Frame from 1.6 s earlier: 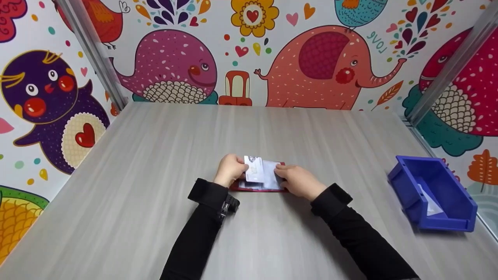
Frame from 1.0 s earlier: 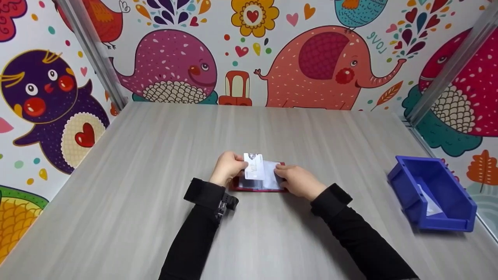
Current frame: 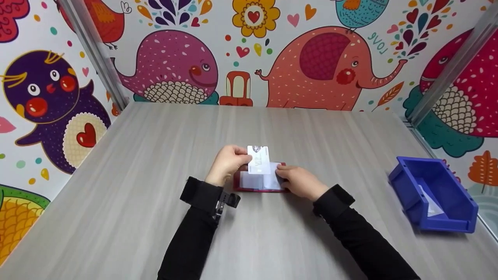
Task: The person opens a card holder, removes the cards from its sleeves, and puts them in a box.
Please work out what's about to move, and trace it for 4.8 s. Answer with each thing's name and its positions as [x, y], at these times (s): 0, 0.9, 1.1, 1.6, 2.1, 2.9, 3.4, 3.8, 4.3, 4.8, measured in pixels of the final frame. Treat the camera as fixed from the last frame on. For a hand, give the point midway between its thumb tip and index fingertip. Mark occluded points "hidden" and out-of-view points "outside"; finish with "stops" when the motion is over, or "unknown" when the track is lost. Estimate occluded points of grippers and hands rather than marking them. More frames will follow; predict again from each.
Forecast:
white printed card: [258, 159] [263, 161] [264, 162] [269, 164] [272, 164] [274, 165] [287, 159] [302, 156] [327, 153] [352, 153]
left hand: [251, 161] [255, 162] [257, 162] [261, 164] [264, 166] [263, 165] [250, 160] [239, 161] [237, 171] [238, 176]
right hand: [280, 182] [281, 161] [279, 164] [276, 168] [277, 167] [281, 166] [294, 160] [309, 156] [333, 153] [359, 152]

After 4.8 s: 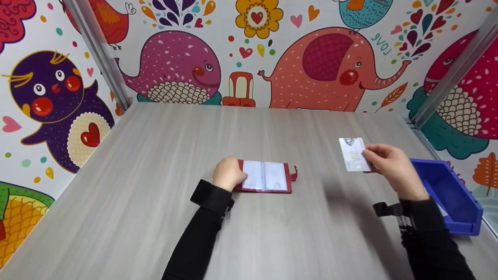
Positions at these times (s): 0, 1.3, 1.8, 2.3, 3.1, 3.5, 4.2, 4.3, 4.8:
white printed card: [355, 154] [425, 164] [432, 170] [439, 176] [432, 198] stops
right hand: [362, 153] [438, 164] unknown

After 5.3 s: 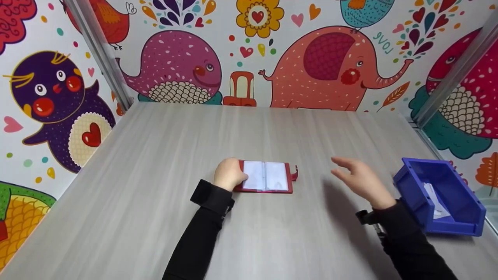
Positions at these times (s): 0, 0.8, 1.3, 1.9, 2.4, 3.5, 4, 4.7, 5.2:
right hand: [332, 167] [303, 173] [291, 171] [283, 176] [284, 181] [284, 184] [279, 183] stops

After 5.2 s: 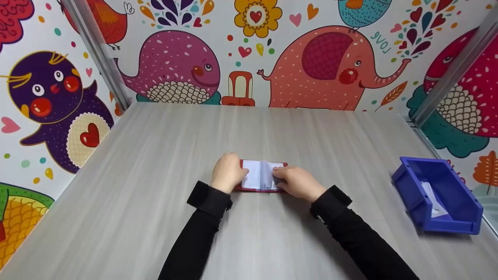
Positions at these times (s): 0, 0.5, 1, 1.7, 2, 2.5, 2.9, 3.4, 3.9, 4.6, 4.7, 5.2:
left hand: [242, 174] [253, 174] [259, 180] [259, 186] [263, 185] [262, 182] [260, 180] [259, 180] [257, 182] [246, 176] stops
right hand: [276, 183] [276, 182] [276, 183] [275, 183] [276, 183] [275, 182] [276, 182] [277, 177] [280, 172] [279, 175] [279, 175] [280, 182]

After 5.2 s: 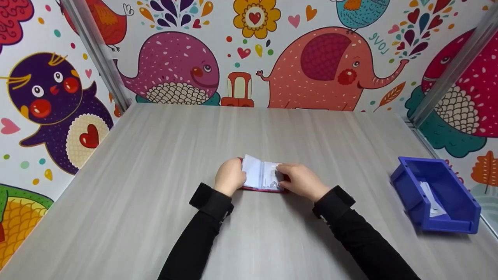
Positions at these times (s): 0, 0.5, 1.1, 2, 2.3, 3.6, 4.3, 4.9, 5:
left hand: [242, 175] [239, 176] [239, 179] [239, 179] [242, 174] [260, 178] stops

